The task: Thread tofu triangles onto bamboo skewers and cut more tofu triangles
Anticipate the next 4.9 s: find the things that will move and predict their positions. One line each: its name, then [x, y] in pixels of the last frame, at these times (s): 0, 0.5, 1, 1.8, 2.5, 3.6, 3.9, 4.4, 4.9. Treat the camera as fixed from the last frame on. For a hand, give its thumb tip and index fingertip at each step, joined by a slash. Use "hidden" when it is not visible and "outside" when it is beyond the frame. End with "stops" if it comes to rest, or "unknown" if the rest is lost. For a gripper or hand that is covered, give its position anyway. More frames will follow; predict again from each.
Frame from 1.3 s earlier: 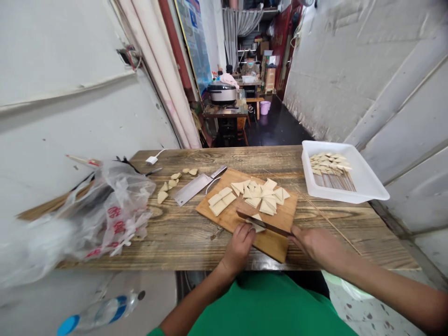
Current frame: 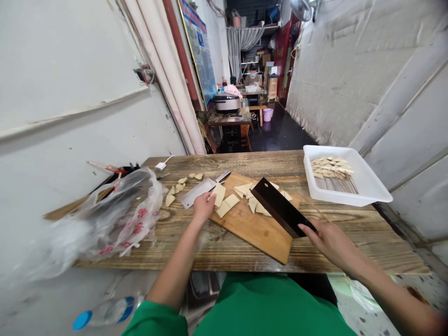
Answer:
dark-bladed cleaver: [283, 210] [271, 223] [269, 231] [283, 215] [290, 219] [274, 227] stops
tofu strip: [218, 194] [247, 227] [248, 227] [248, 222] [253, 221] [257, 231] stops
left hand: [218, 196]/[219, 197] [247, 238]/[248, 230] [244, 246]/[250, 235] [241, 236]/[246, 224] [252, 229]/[260, 217] [256, 248]/[261, 238] stops
right hand: [302, 225]/[305, 232] [291, 237]/[296, 242] [289, 243]/[294, 249] [301, 233]/[302, 237] [309, 239]/[311, 247] [300, 241]/[306, 249] [297, 236]/[304, 243] [296, 232]/[305, 238] [295, 229]/[302, 232]

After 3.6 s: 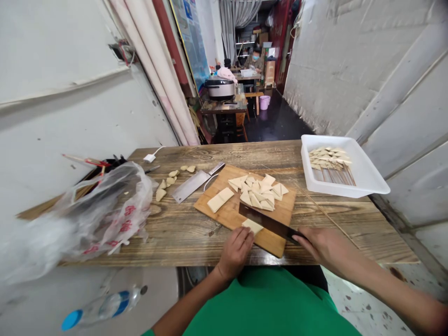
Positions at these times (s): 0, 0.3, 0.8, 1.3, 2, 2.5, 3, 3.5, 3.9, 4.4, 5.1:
dark-bladed cleaver: [270, 222] [267, 222] [266, 222] [266, 222] [264, 223] [265, 188] [266, 194] [262, 195] [260, 219] [267, 223] [271, 234]
tofu strip: [252, 226] [252, 226] [253, 226] [254, 225] [253, 225] [242, 203] [243, 203] hidden hidden hidden hidden
tofu strip: [221, 199] [221, 199] [221, 199] [221, 199] [221, 199] [221, 199] [222, 195] [243, 215] [251, 234] [254, 233] [260, 237]
left hand: [251, 244]/[256, 234] [250, 244]/[256, 235] [249, 244]/[255, 235] [250, 244]/[255, 234] [252, 244]/[257, 235] [240, 209]/[241, 202] [219, 196]/[220, 194] [241, 227]/[242, 219] [249, 244]/[251, 235] [250, 247]/[255, 235] [256, 252]/[260, 243]
right hand: [297, 237]/[302, 244] [293, 232]/[300, 238] [292, 228]/[301, 233] [292, 225]/[298, 227] [289, 228]/[294, 228] [284, 201]/[289, 203] [280, 205]/[286, 215] [280, 209]/[285, 214] [283, 229]/[290, 234] [291, 235]/[296, 241] [299, 244]/[308, 252]

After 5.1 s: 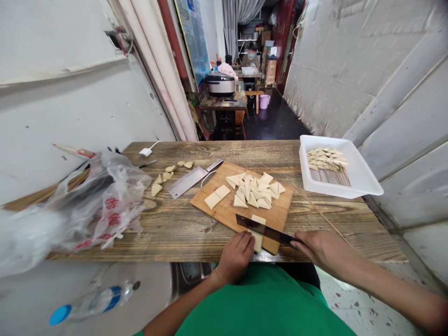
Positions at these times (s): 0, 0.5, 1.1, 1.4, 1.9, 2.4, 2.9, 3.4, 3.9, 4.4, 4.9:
dark-bladed cleaver: [267, 231] [266, 230] [285, 208] [287, 209] [281, 221] [282, 233] [270, 217] [259, 220] [257, 219] [257, 220] [258, 204]
tofu strip: [257, 233] [257, 232] [260, 225] [261, 224] [252, 226] [251, 224] [250, 224] [250, 225] [251, 224] [251, 224] [244, 209]
left hand: [252, 248]/[256, 240] [251, 249]/[255, 240] [261, 233]/[260, 223] [261, 233]/[270, 213] [255, 238]/[250, 214] [243, 238]/[251, 231] [251, 242]/[253, 233] [247, 241]/[254, 233] [247, 242]/[254, 233] [247, 241]/[254, 233] [246, 224]/[251, 218]
right hand: [295, 241]/[303, 249] [291, 241]/[298, 246] [307, 228]/[308, 231] [311, 229]/[312, 235] [306, 238]/[311, 245] [310, 251]/[317, 258] [299, 231]/[304, 236] [285, 225]/[293, 229] [285, 222]/[291, 224] [283, 224]/[288, 224] [282, 214]/[287, 214]

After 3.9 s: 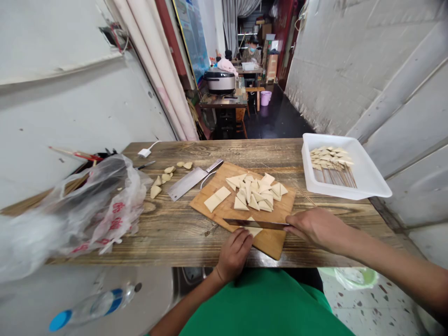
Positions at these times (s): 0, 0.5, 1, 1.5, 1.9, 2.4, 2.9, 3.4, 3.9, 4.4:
dark-bladed cleaver: [258, 224] [259, 224] [259, 208] [261, 192] [263, 188] [250, 211] [240, 220] [238, 218] [231, 217] [260, 204]
tofu strip: [252, 228] [252, 228] [245, 212] [242, 210] [242, 210] hidden hidden hidden hidden hidden
tofu strip: [217, 198] [217, 198] [217, 198] [219, 196] [219, 197] [218, 210] [223, 212] [223, 212] [222, 211] [226, 209]
left hand: [248, 247]/[255, 238] [248, 247]/[255, 238] [246, 228]/[251, 222] [221, 203]/[218, 191] [216, 206]/[214, 196] [219, 223]/[221, 217] [221, 233]/[225, 223] [221, 233]/[225, 224] [220, 232]/[225, 224] [221, 215]/[229, 207]
right hand: [288, 228]/[294, 230] [285, 229]/[291, 229] [284, 218]/[290, 219] [281, 202]/[287, 205] [280, 202]/[285, 207] [270, 222]/[276, 225] [261, 229]/[268, 234] [259, 226]/[265, 229] [253, 226]/[259, 229] [279, 220]/[285, 223]

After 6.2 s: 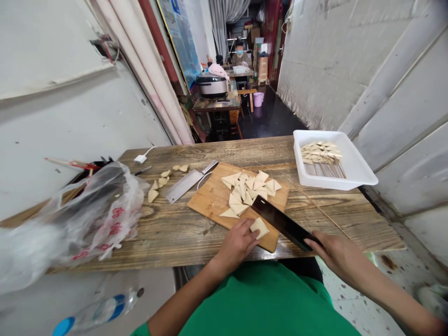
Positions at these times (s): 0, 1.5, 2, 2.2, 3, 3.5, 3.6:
dark-bladed cleaver: [283, 223] [275, 228] [274, 226] [274, 225] [271, 223] [267, 208] [269, 208]
tofu strip: [259, 228] [258, 229] [259, 229] [260, 229] [258, 226] [250, 222] [250, 222]
left hand: [258, 241]/[262, 233] [255, 247]/[262, 237] [255, 246]/[262, 237] [255, 246]/[262, 237] [255, 238]/[260, 230] [239, 227]/[244, 219] [234, 228]/[239, 220]
right hand: [308, 241]/[313, 247] [304, 239]/[314, 246] [303, 233]/[313, 239] [303, 232]/[312, 237] [296, 231]/[303, 235] [298, 226]/[297, 224] [297, 225]/[296, 220]

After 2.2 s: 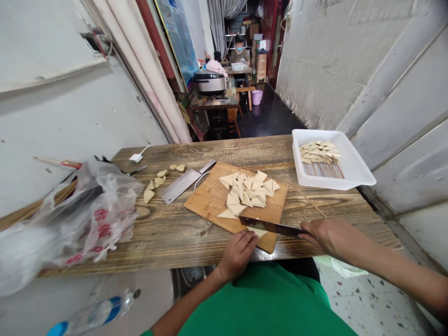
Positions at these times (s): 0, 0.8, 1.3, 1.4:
dark-bladed cleaver: [272, 227] [269, 225] [266, 209] [267, 209]
tofu strip: [258, 231] [256, 227] [247, 223] [247, 223]
left hand: [253, 248]/[260, 238] [253, 239]/[258, 232] [237, 228]/[242, 221] [232, 230]/[237, 221]
right hand: [301, 234]/[310, 238] [294, 233]/[301, 236] [297, 228]/[295, 225] [295, 226]/[294, 222]

